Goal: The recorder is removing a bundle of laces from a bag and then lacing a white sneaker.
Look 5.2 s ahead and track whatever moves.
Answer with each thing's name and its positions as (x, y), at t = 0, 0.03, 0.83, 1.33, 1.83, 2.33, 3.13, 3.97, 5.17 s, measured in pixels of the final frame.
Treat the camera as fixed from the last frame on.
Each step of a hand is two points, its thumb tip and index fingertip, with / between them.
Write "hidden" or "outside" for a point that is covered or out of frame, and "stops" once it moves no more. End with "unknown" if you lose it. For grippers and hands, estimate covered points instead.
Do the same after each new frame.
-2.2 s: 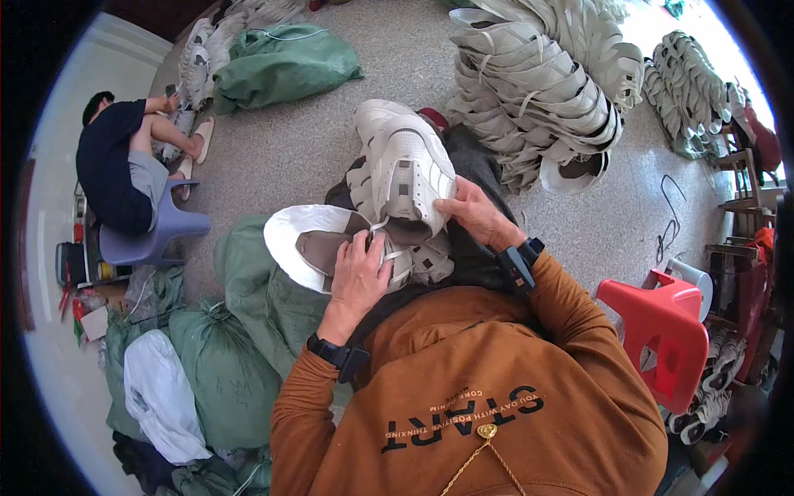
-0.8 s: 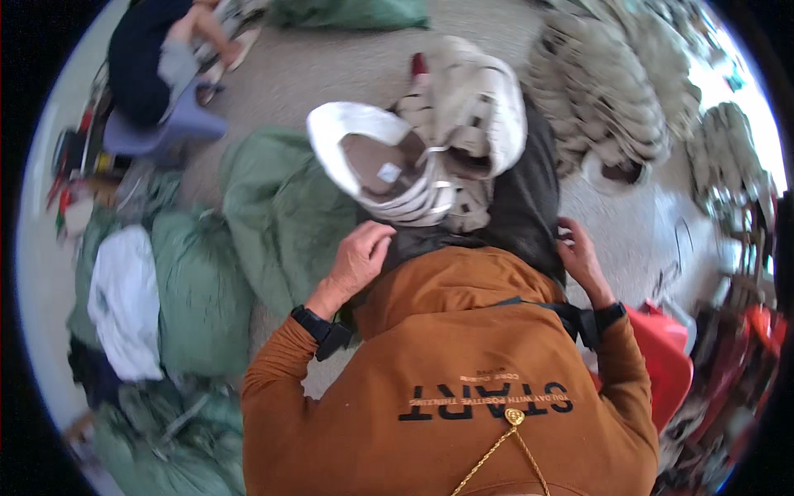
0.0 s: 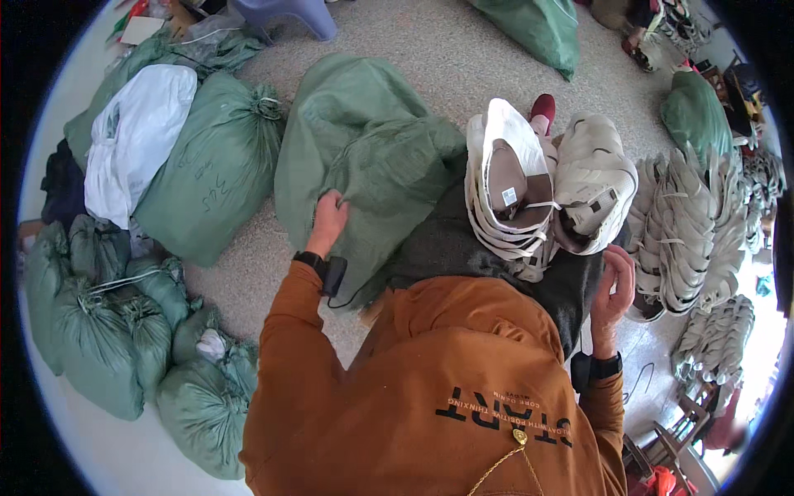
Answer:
green woven sack: (360, 167) (363, 166) (364, 193) (372, 183) (351, 209) (308, 183) (358, 102) (410, 12) (408, 71)
bundle of white laces: hidden hidden hidden hidden hidden hidden (315, 134) hidden (382, 96)
left hand: (348, 201)/(338, 186) (354, 201)/(345, 188) (418, 219)/(416, 215) (412, 244)/(413, 232) (284, 156)/(298, 148) (197, 153)/(195, 136) (321, 162)/(322, 146) (419, 134)/(418, 125) (366, 181)/(367, 167)
right hand: (612, 263)/(611, 252) (611, 260)/(609, 249) (458, 279)/(450, 278) (459, 255)/(444, 249) (458, 235)/(439, 219) (384, 132)/(368, 141) outside unknown

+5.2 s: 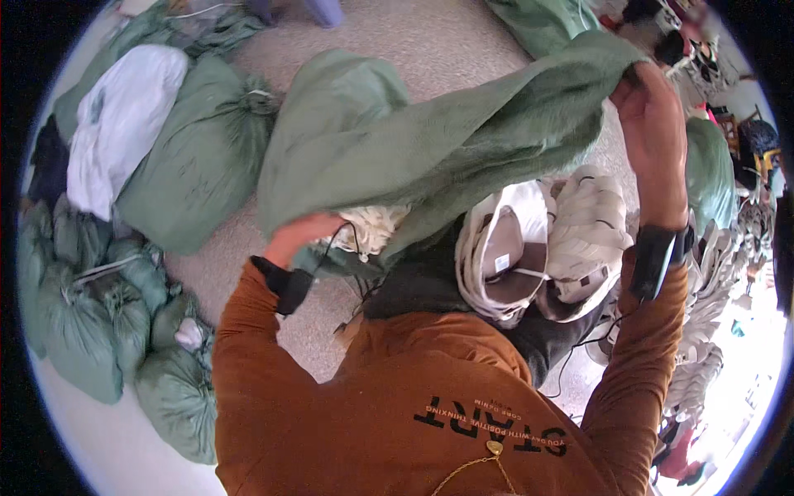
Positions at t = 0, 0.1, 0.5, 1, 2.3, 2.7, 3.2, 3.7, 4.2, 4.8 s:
green woven sack: (403, 149) (407, 130) (349, 206) stops
bundle of white laces: (367, 228) (281, 353) (290, 493) outside (301, 491) outside (311, 452) (353, 398) (405, 411) (498, 432)
left hand: (347, 215)/(350, 197) (319, 225)/(330, 198) (280, 266)/(311, 217) (366, 241)/(386, 213) (323, 286)/(348, 186) (349, 244)/(373, 205) (365, 295)/(379, 222) (411, 268)/(406, 174) (482, 282)/(472, 196) (502, 355)/(532, 251)
right hand: (634, 59)/(616, 42) (618, 32)/(601, 14) (520, 260)/(513, 207) (499, 338)/(498, 278) (458, 310)/(463, 256) (429, 337)/(471, 243) (398, 306)/(409, 231) (447, 291)/(463, 257) (441, 318)/(504, 257) (573, 308)/(545, 251)

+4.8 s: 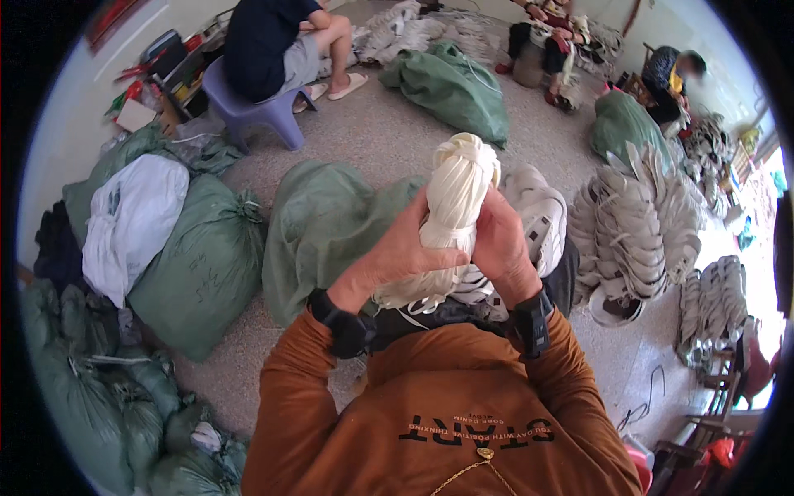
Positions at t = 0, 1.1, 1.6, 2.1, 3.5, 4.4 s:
bundle of white laces: (449, 226) (484, 249) (478, 260) (479, 264) (473, 315) (471, 298)
left hand: (464, 253)/(450, 185) (478, 272)/(472, 192) (495, 291)/(494, 253) (477, 273)/(478, 257) (476, 327)/(491, 312) (463, 330)/(487, 294)
right hand: (483, 186)/(450, 171) (530, 221)/(490, 194) (537, 234)/(537, 213) (509, 270)/(513, 265) (524, 281)/(518, 277) (540, 274)/(525, 256)

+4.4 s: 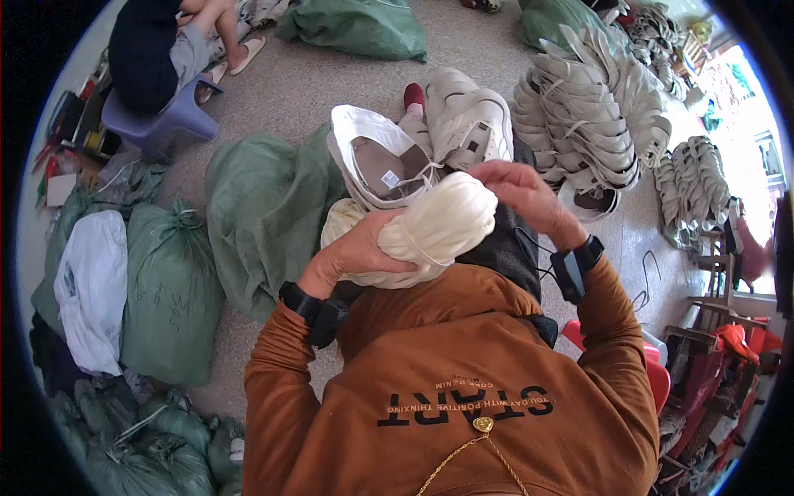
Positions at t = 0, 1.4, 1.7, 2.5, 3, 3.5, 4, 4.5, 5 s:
bundle of white laces: (416, 236) (361, 215) (353, 217) (352, 224) (352, 222) (289, 190) (250, 167) (226, 50) outside
left hand: (416, 274)/(433, 226) (353, 201)/(367, 164) (342, 203)/(355, 171) (339, 221)/(359, 195) (345, 218)/(353, 185) (276, 175)/(291, 121) (233, 136)/(245, 78) (121, 104)/(117, 46) unknown
right hand: (487, 187)/(465, 171) (378, 215)/(369, 174) (375, 221)/(360, 195) (366, 217)/(358, 205) (363, 213)/(351, 203) (291, 199)/(272, 168) (248, 164)/(224, 118) (379, 48)/(372, 13) outside

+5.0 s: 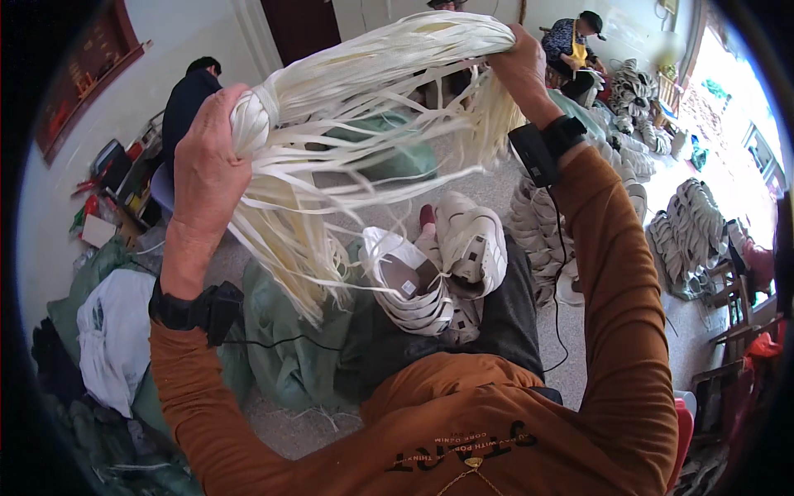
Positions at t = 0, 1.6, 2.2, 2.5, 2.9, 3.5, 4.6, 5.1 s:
bundle of white laces: (335, 87) (408, 191) (364, 149) (382, 221) (426, 343) (433, 350) (428, 346) (422, 343)
single white lace: hidden hidden hidden hidden hidden hidden (390, 330) (362, 301)
left hand: (248, 138)/(243, 87) (376, 183)/(387, 161) (212, 179)/(203, 163) (198, 256)/(195, 241) (289, 373)/(290, 365) (385, 363)/(381, 355) (374, 334)/(379, 334) (341, 296)/(347, 296)
right hand: (477, 44)/(489, 34) (482, 274)/(467, 252) (591, 167)/(585, 140) (617, 200)/(608, 170) (585, 311)/(583, 299) (570, 327)/(570, 316) (460, 353)/(451, 347) (446, 345)/(435, 315)

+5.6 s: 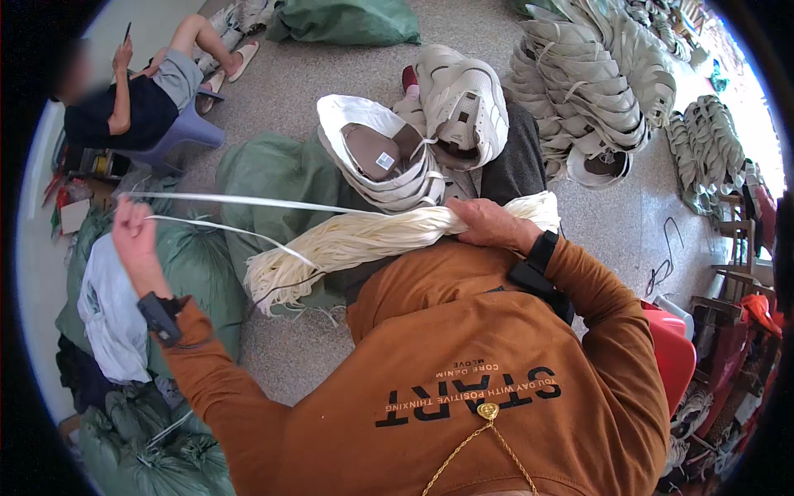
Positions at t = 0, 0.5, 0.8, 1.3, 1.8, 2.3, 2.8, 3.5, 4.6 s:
bundle of white laces: (416, 227) (402, 226) (402, 226) (402, 226) (492, 219) (507, 219) (518, 203) (489, 201) (492, 217)
single white lace: (186, 198) (231, 211) (429, 191) (645, 247) (572, 266) (558, 216) (594, 225) (589, 230) (574, 174)
left hand: (116, 204)/(116, 208) (211, 197)/(220, 192) (378, 185)/(379, 186) (439, 216)/(439, 227) (530, 214)/(526, 182) (544, 249)/(538, 196) (556, 205)/(555, 197) (528, 206)/(522, 205) (514, 217)/(525, 212)
right hand: (458, 232)/(449, 209) (419, 214)/(401, 175) (493, 208)/(481, 223) (727, 280)/(726, 274) (590, 260)/(585, 262) (562, 211)/(555, 200) (595, 196)/(585, 195) (579, 235)/(569, 238) (587, 156)/(582, 155)

